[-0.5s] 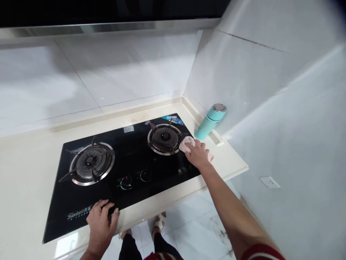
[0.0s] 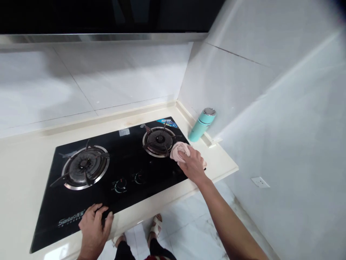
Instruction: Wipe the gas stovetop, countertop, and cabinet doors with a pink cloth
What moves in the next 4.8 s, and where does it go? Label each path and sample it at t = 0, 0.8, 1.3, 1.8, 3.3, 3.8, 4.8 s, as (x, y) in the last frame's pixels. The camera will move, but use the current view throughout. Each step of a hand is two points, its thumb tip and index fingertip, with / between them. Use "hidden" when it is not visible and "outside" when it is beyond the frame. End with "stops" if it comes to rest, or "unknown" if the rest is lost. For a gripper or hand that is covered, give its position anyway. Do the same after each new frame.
pink cloth: (182, 153) (214, 175) (156, 209) (126, 225) (158, 199) (92, 250) (206, 179)
left hand: (110, 212)/(107, 209) (111, 212)/(108, 209) (110, 215)/(109, 211) (106, 220)/(108, 213) (73, 237)/(77, 230) (63, 239)/(70, 231) (210, 191)/(212, 174)
right hand: (181, 165)/(177, 155) (207, 176)/(211, 170) (153, 225)/(149, 212) (124, 247)/(117, 235) (147, 204)/(157, 192) outside/(78, 251) outside

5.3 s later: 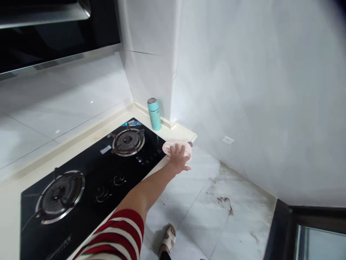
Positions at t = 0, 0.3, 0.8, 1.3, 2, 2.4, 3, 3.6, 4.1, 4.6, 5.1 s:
pink cloth: (177, 149) (164, 167) (107, 239) outside (72, 246) (74, 245) (98, 192) (98, 160) (89, 165) (79, 169) (95, 166)
left hand: (189, 169)/(189, 159) (173, 180)/(176, 180) outside/(119, 257) outside outside/(75, 238) outside outside outside outside outside outside

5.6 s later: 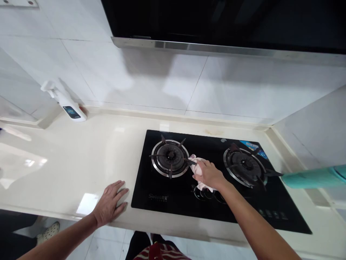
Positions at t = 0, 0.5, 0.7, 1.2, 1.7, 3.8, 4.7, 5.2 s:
pink cloth: (201, 173) (204, 179) (202, 182) (191, 184) (157, 194) (156, 206) (198, 199) (133, 180)
left hand: (124, 201)/(128, 191) (125, 203)/(128, 191) (125, 203)/(129, 192) (126, 205)/(129, 192) (124, 200)/(127, 189) (139, 201)/(140, 188) (197, 219)/(202, 201) (136, 189)/(140, 175)
right hand: (195, 173)/(196, 160) (198, 173)/(199, 169) (195, 175)/(196, 172) (186, 187)/(186, 183) (146, 197)/(148, 190) (145, 223)/(149, 213) (216, 219)/(218, 213) (204, 213)/(205, 210)

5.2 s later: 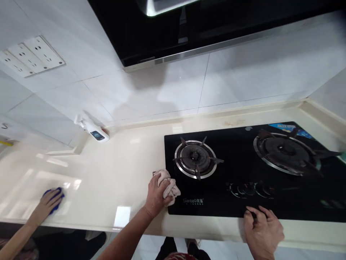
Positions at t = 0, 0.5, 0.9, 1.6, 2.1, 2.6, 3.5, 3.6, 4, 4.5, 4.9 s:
pink cloth: (167, 186) (164, 145) (178, 129) (187, 131) (170, 138) (173, 136) (179, 133) (184, 132) (182, 132) (168, 137) (163, 156)
left hand: (169, 195)/(169, 181) (171, 148)/(168, 141) (183, 131)/(181, 123) (189, 135)/(194, 132) (174, 143)/(177, 138) unknown
right hand: (250, 212)/(250, 209) (246, 209)/(248, 210) (245, 207)/(249, 208) (245, 207)/(250, 210) (245, 208)/(250, 209) (247, 209)/(250, 210) (245, 206)/(248, 208) (245, 207)/(249, 208) (245, 207)/(250, 209) (246, 208)/(249, 209) (247, 210)/(250, 210)

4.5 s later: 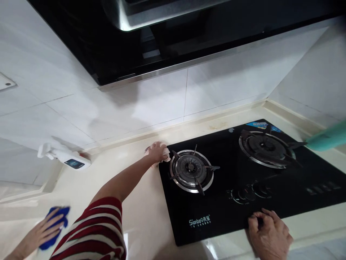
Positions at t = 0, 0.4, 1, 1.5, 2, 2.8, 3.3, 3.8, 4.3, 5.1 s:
pink cloth: (161, 154) (159, 176) (171, 240) (192, 236) (188, 223) (243, 167) (195, 141) (219, 156) (229, 174) (225, 183)
left hand: (167, 158)/(166, 148) (171, 184)/(170, 173) (185, 253)/(183, 237) (190, 229)/(189, 212) (144, 219)/(149, 210) (144, 211)/(147, 203) stops
right hand: (252, 216)/(255, 216) (253, 218)/(256, 217) (256, 218)/(257, 217) (216, 232)/(214, 220) (189, 238)/(185, 211) (243, 168)/(258, 155) (196, 143)/(193, 134) (220, 160)/(220, 150) (221, 177)/(227, 168) (211, 185)/(221, 171)

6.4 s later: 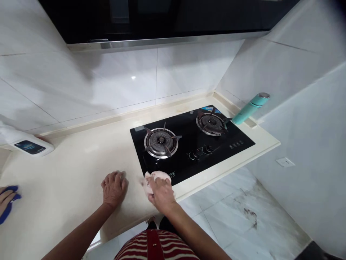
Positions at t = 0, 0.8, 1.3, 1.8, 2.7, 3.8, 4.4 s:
pink cloth: (156, 184) (196, 181) (143, 224) (164, 181) (153, 187) (127, 132) (69, 160)
left hand: (123, 179)/(122, 174) (124, 181)/(123, 175) (123, 181)/(121, 176) (123, 182)/(121, 176) (151, 198)/(145, 187) (133, 132)/(129, 124) (75, 158)/(66, 152)
right hand: (150, 195)/(149, 178) (196, 184)/(198, 175) (147, 217)/(140, 201) (175, 180)/(175, 169) (154, 199)/(152, 186) unknown

